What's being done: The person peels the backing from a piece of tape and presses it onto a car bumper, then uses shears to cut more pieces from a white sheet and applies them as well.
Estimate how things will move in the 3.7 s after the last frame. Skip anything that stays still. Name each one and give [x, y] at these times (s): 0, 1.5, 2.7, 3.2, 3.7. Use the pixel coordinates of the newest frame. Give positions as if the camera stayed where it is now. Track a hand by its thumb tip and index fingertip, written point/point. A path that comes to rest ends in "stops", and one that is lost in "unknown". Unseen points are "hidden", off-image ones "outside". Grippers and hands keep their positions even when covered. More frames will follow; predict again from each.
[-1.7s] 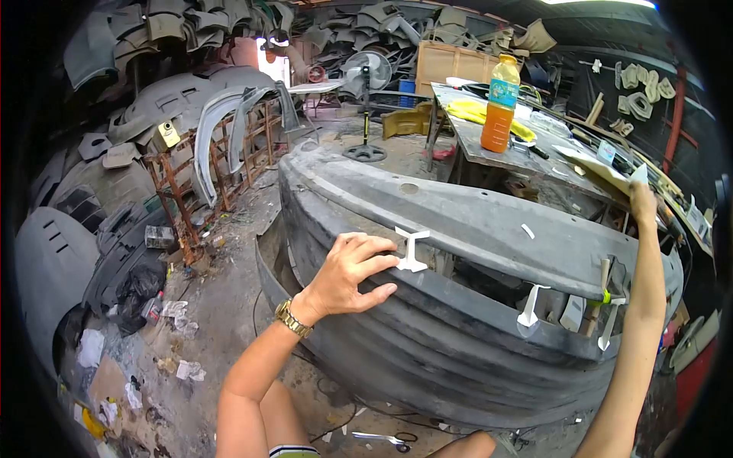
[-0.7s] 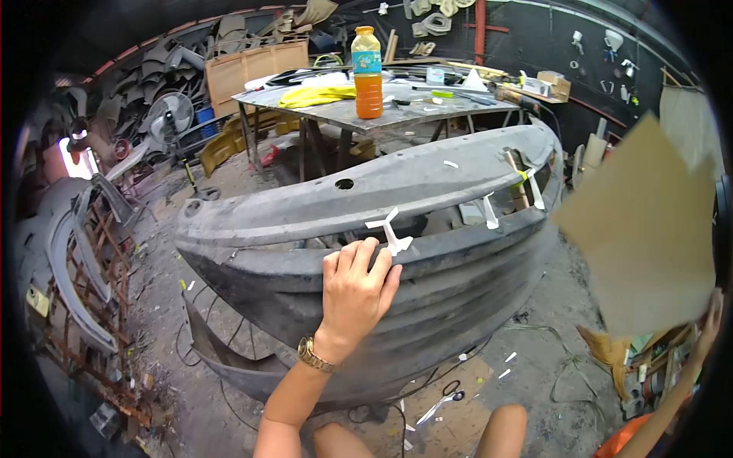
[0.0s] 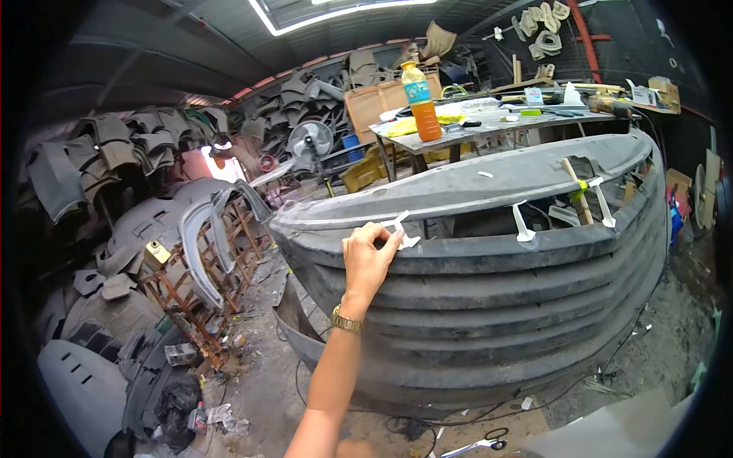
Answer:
large white sheet with brown back: [607, 433] [508, 450] stops

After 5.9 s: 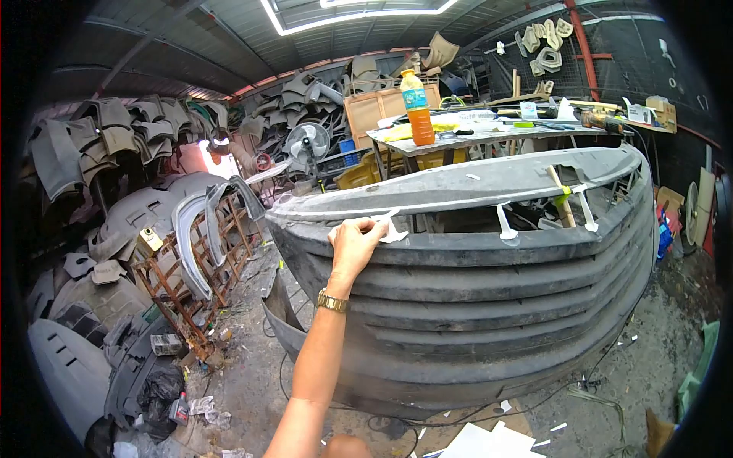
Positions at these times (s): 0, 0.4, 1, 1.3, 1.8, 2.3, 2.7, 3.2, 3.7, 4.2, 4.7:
large white sheet with brown back: [490, 442] [490, 442] [493, 454] [494, 450] [494, 450] [494, 450] [496, 456] [518, 456] outside [545, 441] [535, 450]
black-handled shears: [435, 453] [435, 453] [435, 453] [431, 452] [429, 429] outside outside hidden outside outside outside
small I-shaped white tape piece: hidden hidden [430, 422] outside outside outside outside stops

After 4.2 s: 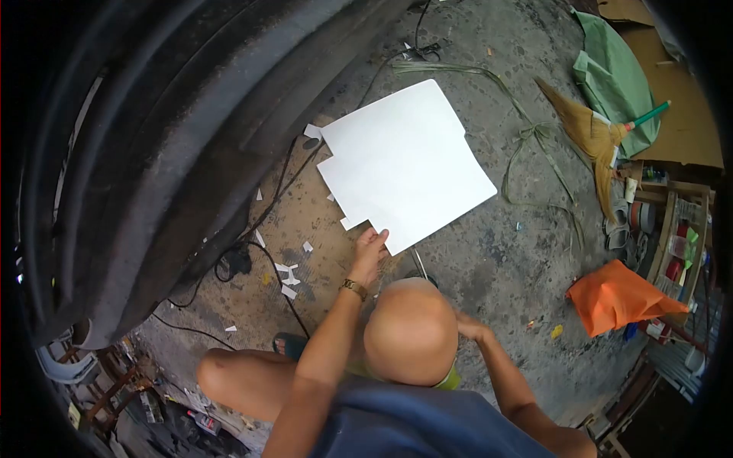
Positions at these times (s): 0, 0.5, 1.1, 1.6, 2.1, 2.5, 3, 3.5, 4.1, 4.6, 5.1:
large white sheet with brown back: [407, 164] [403, 182] [400, 206] [373, 202] [354, 210] [346, 223] [337, 224] [367, 242] stops
black-handled shears: [423, 270] [405, 261] [390, 256] [383, 257] [362, 261] [357, 276] [352, 277] [350, 279] [335, 285] [358, 260] [407, 225]
small rectangular white sheet piece: hidden hidden hidden hidden hidden hidden [321, 297] [317, 306] [319, 310] [309, 337] [273, 287]
left hand: [384, 227]/[385, 232] [377, 239]/[379, 241] [370, 261]/[373, 259] [355, 268]/[359, 261] [331, 258]/[340, 260] [311, 267]/[320, 269] [317, 282]/[325, 277] [318, 293]/[325, 286] [319, 300]/[326, 291] [309, 334]/[315, 330] [283, 287]/[276, 286]
right hand: [434, 318]/[435, 312] [412, 297]/[411, 289] [404, 272]/[404, 277] [407, 280]/[405, 270] [388, 278]/[395, 280] [385, 282]/[396, 281] [383, 283]/[392, 272] [376, 290]/[386, 277] [365, 291]/[374, 280] [389, 266]/[387, 246] [432, 243]/[432, 224]

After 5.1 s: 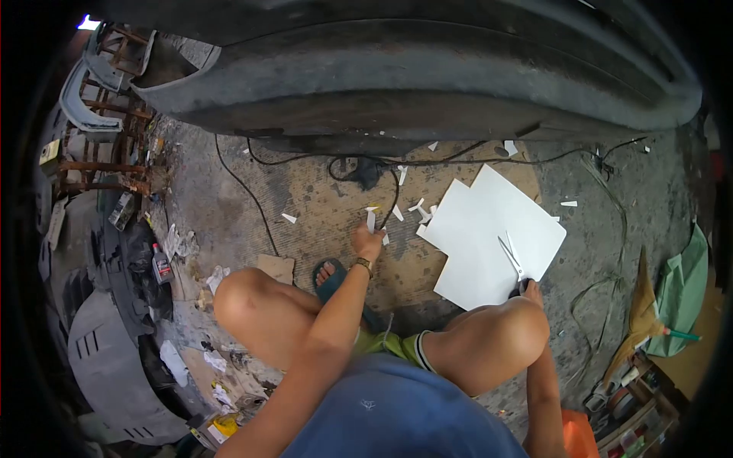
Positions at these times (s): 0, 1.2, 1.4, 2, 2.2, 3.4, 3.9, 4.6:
black-handled shears: [517, 268] [519, 292] stops
small rectangular white sheet piece: [371, 220] [394, 204] [409, 197] [398, 160] [387, 161] [356, 185] [356, 188] [331, 170]
left hand: [382, 228]/[374, 222] [403, 211]/[398, 204] [411, 213]/[390, 191] [379, 201]/[381, 184] [370, 184]/[377, 170] [340, 195]/[342, 188] [337, 190]/[331, 192] [333, 171]/[326, 183]
right hand: [514, 295]/[527, 282] [447, 208]/[446, 185] [430, 215]/[411, 184] [419, 182]/[413, 171] [403, 166]/[401, 166] [367, 173]/[364, 170] [366, 162]/[364, 170] [329, 191]/[335, 201]

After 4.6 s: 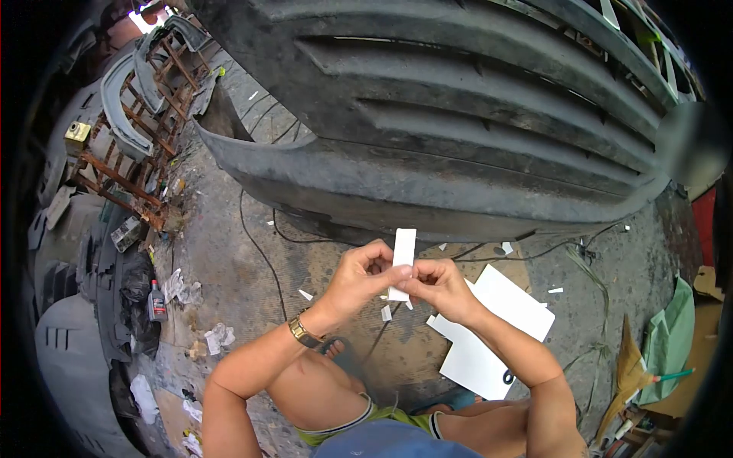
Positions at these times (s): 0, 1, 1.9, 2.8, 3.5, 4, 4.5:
small I-shaped white tape piece: [459, 309] [459, 309] [459, 309] [459, 309] [468, 309] [467, 297] [474, 315]
small rectangular white sheet piece: [402, 263] [376, 264] [372, 270] [421, 304] [409, 308] [427, 301] [451, 298]
left hand: [407, 265]/[397, 272] [351, 230]/[343, 229] [358, 230]/[362, 232] [418, 321]/[424, 294] [408, 304]/[407, 313] [425, 292]/[417, 302] [450, 307]/[450, 300]
right hand: [398, 278]/[398, 286] [397, 286]/[416, 292] [389, 277]/[410, 281] [459, 290]/[459, 290] [468, 310]/[468, 303] [470, 302]/[465, 304] [478, 300]/[471, 280]

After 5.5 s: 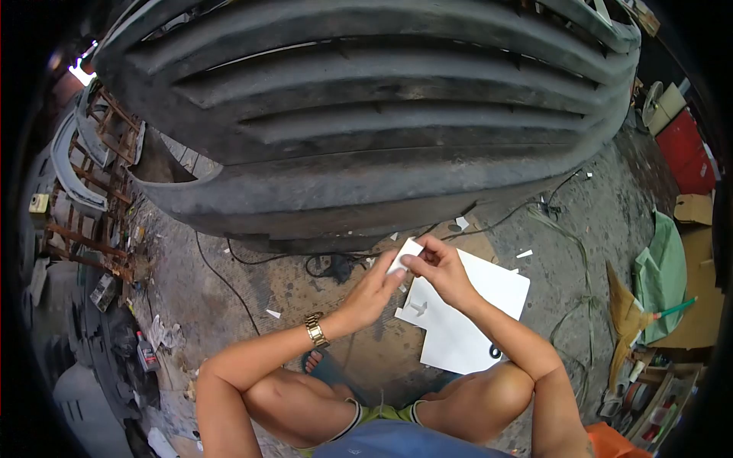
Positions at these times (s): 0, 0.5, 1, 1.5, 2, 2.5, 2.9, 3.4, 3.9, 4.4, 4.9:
small rectangular white sheet piece: [405, 256] [408, 282] [401, 277] [403, 274] [398, 285] [405, 284] [406, 291] [409, 303] stops
left hand: [400, 265]/[404, 249] [391, 281]/[385, 278] [385, 270]/[383, 266] [382, 266]/[380, 265] [385, 276]/[385, 284] [380, 276]/[386, 267] [377, 280]/[385, 277] [385, 281]/[388, 283] [386, 285]/[385, 291] [381, 282]/[378, 289] [381, 285]/[377, 292]
right hand: [407, 257]/[410, 250] [405, 279]/[405, 279] [402, 273]/[401, 257] [400, 270]/[402, 273] [398, 278]/[399, 279] [400, 275]/[403, 278] [403, 272]/[403, 279] [402, 287]/[404, 290] [401, 289]/[402, 292] [400, 283]/[397, 286] [401, 283]/[400, 288]

